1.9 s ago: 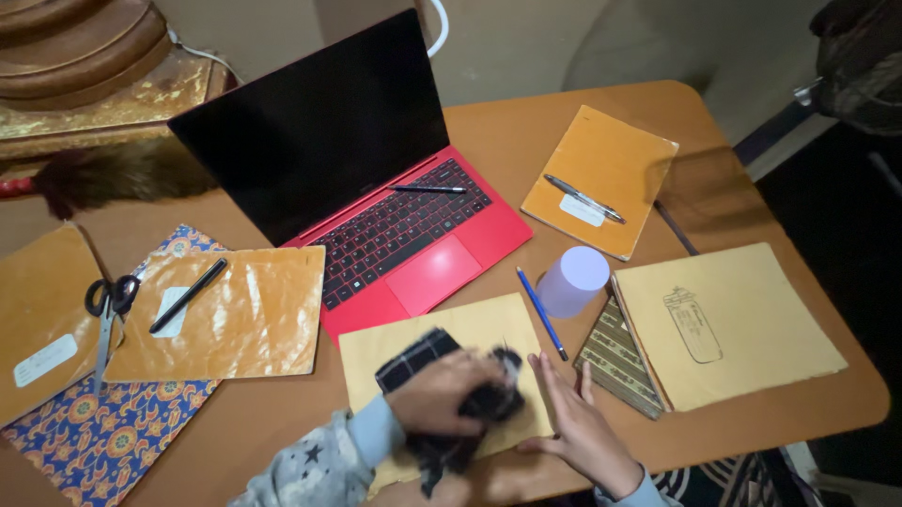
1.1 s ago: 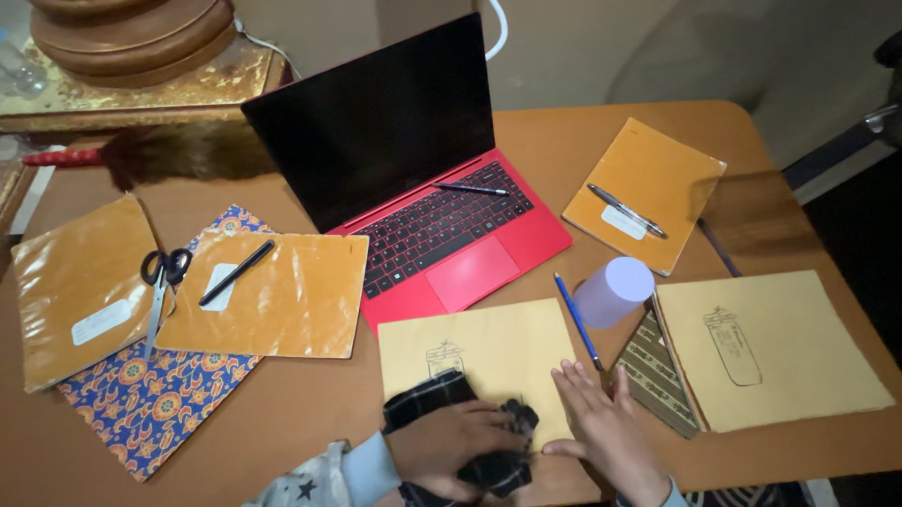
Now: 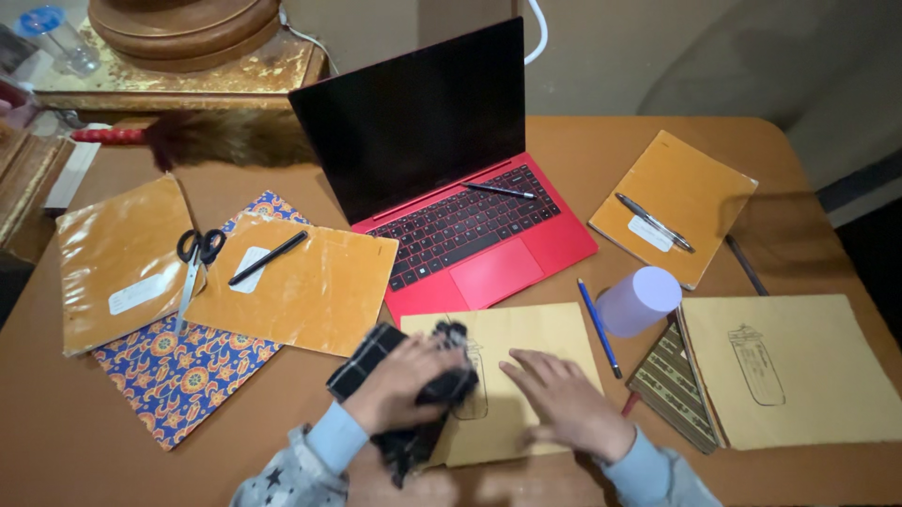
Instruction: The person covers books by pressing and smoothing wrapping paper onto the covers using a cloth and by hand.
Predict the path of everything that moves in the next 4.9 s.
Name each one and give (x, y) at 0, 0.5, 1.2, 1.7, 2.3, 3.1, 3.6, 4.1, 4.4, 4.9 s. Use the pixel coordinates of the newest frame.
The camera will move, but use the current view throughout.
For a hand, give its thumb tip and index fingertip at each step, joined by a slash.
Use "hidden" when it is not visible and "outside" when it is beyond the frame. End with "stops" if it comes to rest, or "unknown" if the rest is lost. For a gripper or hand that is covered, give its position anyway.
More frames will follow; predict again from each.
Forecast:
black checked cloth: (404, 397) (347, 405) (343, 399) (360, 388) (426, 414) (480, 413) (542, 402) (560, 400) (564, 407) (523, 380)
tan paper-covered book: (503, 383) (504, 385) (525, 372) (528, 384) (514, 385) (505, 383) (502, 382) (498, 379) stops
left hand: (441, 402)/(459, 348) (399, 413)/(407, 364) (423, 348)/(414, 315) (382, 445)/(384, 357) (405, 454)/(427, 393) (464, 462)/(525, 404) (534, 452)/(588, 396) (545, 439)/(601, 409) (548, 453)/(610, 419) (512, 425)/(569, 382)
right hand: (526, 446)/(504, 361) (513, 413)/(505, 308) (574, 352)/(555, 327) (573, 422)/(566, 406) (561, 473)/(521, 410) (574, 430)/(609, 356) (593, 428)/(621, 354) (596, 426)/(627, 347) (595, 415)/(627, 355) (593, 427)/(588, 393)

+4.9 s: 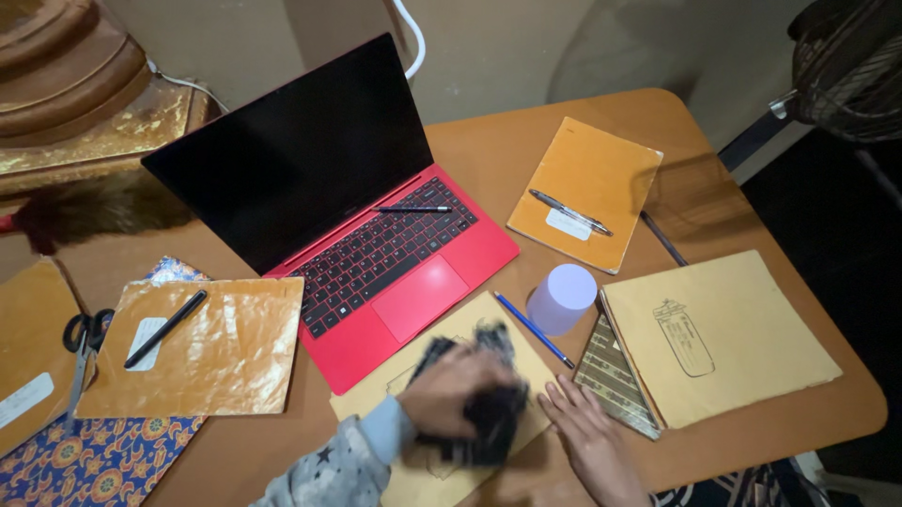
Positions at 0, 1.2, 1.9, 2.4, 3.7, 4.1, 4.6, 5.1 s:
black checked cloth: (472, 397) (453, 380) (458, 456) (406, 458) (500, 360) (508, 368) (530, 405) (535, 412)
tan paper-covered book: (444, 399) (455, 417) (453, 416) (469, 405) (464, 443) (461, 444) (471, 412) (470, 412)
left hand: (471, 444)/(519, 388) (464, 417)/(493, 354) (469, 505)/(501, 424) (414, 502)/(440, 424) (530, 389)/(523, 314) (538, 403)/(539, 328) (561, 449)/(566, 372) (565, 454)/(562, 371)
right hand: (553, 425)/(542, 393) (529, 469)/(528, 380) (530, 427)/(530, 368) (470, 436)/(475, 374) (524, 489)/(568, 378) (528, 484)/(575, 383) (538, 476)/(580, 388) (584, 470)/(584, 375)

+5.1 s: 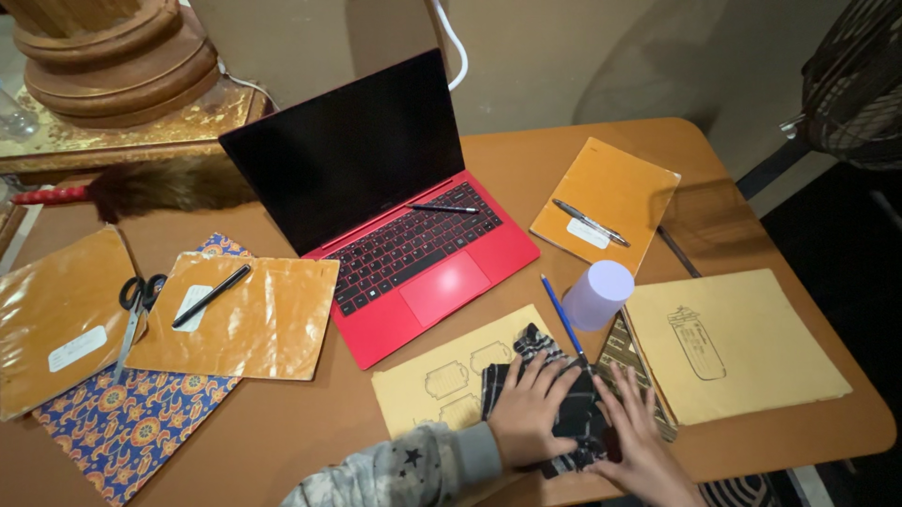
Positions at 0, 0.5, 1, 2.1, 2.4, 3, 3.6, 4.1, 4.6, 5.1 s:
black checked cloth: (545, 404) (545, 403) (559, 402) (494, 429) (451, 425) (438, 385) (438, 445) (538, 396) (454, 419) (451, 374)
tan paper-covered book: (482, 401) (478, 399) (479, 396) (458, 399) (461, 404) (470, 405) (475, 406) (476, 395) (470, 401) (474, 408)
left hand: (571, 449)/(573, 368) (577, 445)/(570, 364) (595, 437)/(580, 359) (515, 486)/(521, 401) (460, 479)/(485, 403) (454, 424)/(467, 348) (454, 470)/(480, 428) (566, 441)/(574, 366) (475, 459)/(477, 373) (474, 411)/(474, 330)
right hand: (589, 469)/(594, 374) (609, 424)/(616, 355) (632, 413)/(597, 367) (578, 435)/(545, 368) (520, 419)/(515, 353) (515, 401)/(527, 360) (520, 395)/(527, 355) (599, 387)/(592, 353) (519, 418)/(544, 360) (516, 462)/(518, 380)

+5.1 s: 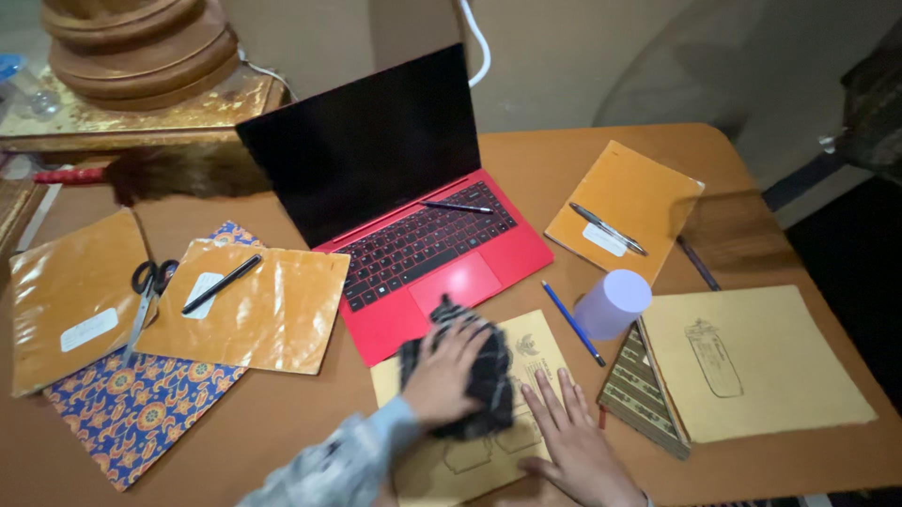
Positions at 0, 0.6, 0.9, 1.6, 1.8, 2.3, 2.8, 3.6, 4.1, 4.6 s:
black checked cloth: (458, 373) (411, 392) (330, 393) (321, 411) (321, 411) (322, 397) (448, 379) (529, 423) (377, 422) (330, 375)
tan paper-covered book: (479, 408) (486, 408) (488, 394) (499, 400) (495, 395) (487, 407) (492, 416) (489, 410) (494, 419) (492, 409)
left hand: (479, 411)/(482, 331) (431, 430)/(434, 346) (351, 409)/(356, 361) (421, 385)/(386, 341) (394, 426)/(367, 341) (358, 433)/(335, 387) (462, 444)/(505, 368) (565, 502)/(579, 418) (402, 485)/(419, 394) (460, 374)/(472, 349)
right hand: (519, 465)/(525, 384) (525, 480)/(527, 403) (526, 450)/(530, 413) (518, 342)/(540, 335) (509, 350)/(525, 313) (498, 362)/(492, 322) (523, 440)/(543, 372) (591, 477)/(575, 399) outside/(504, 420) (520, 486)/(501, 454)

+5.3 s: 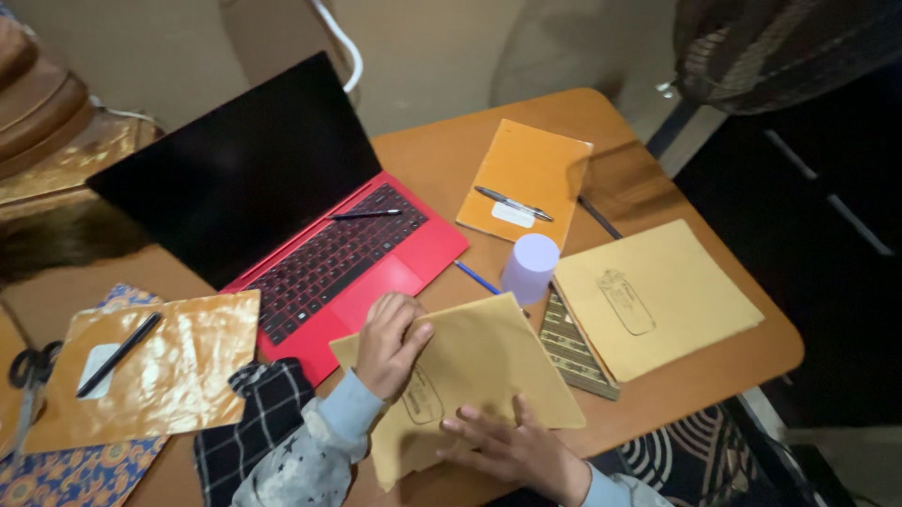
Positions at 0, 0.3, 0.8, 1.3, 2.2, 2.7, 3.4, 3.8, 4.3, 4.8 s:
tan paper-covered book: (458, 387) (587, 353) (685, 287) (668, 298) (672, 310) (691, 309) (592, 297) stops
olive striped notebook: (574, 352) (574, 352) (574, 352) (574, 352) (574, 352) (571, 340) (499, 378) (497, 356) stops
glossy orange notebook with label: (148, 370) (148, 370) (148, 370) (148, 370) (148, 370) (148, 370) (148, 370) (148, 370) (150, 381) (180, 372)
black pen: (118, 355) (118, 355) (118, 355) (118, 355) (118, 355) (118, 355) (118, 355) (118, 355) (118, 355) (78, 372)
left hand: (429, 326)/(419, 317) (540, 304)/(537, 290) (639, 256)/(649, 222) (618, 277)/(612, 247) (581, 290)/(598, 256) (588, 370)/(589, 320) (477, 449)/(500, 393) (410, 316)/(407, 286) (209, 331)/(200, 312) (134, 387)/(88, 379)
right hand: (484, 452)/(442, 446) (585, 409)/(559, 387) (703, 353)/(672, 315) (688, 379)/(665, 342) (631, 401)/(617, 356) (609, 401)/(596, 353) (598, 414)/(584, 364) (396, 468)/(359, 442) outside (270, 361)/(222, 369)

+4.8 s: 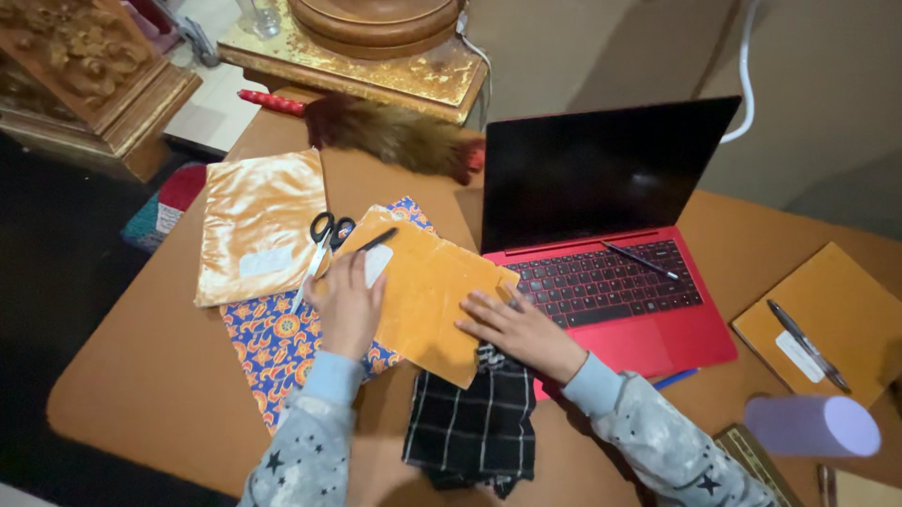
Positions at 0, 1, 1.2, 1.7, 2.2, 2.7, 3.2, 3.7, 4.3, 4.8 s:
black checked cloth: (472, 420) (467, 416) (452, 399) (533, 347) (533, 306) (500, 384) (530, 302) (479, 385) (513, 317) (506, 396)
glossy orange notebook with label: (420, 293) (555, 335) (586, 356) (602, 369) (592, 358) (588, 358) (599, 365) (584, 360) stops
black pen: (366, 248) (405, 263) stops
left hand: (384, 281)/(362, 254) (473, 463)/(502, 410) (439, 426)/(456, 393) (517, 401)/(530, 335) (562, 355)/(553, 286) (518, 449)/(531, 357) (559, 323)/(541, 258) (500, 428)/(509, 341) (541, 345)/(538, 277) (535, 430)/(531, 350)
right hand: (493, 336)/(459, 317) (629, 369)/(591, 350) (667, 399)/(629, 378) (632, 391)/(626, 371) (577, 416)/(600, 359) (567, 432)/(593, 361) (564, 431)/(594, 363) (561, 433)/(584, 365) (570, 437)/(584, 368) (569, 437)/(598, 353)

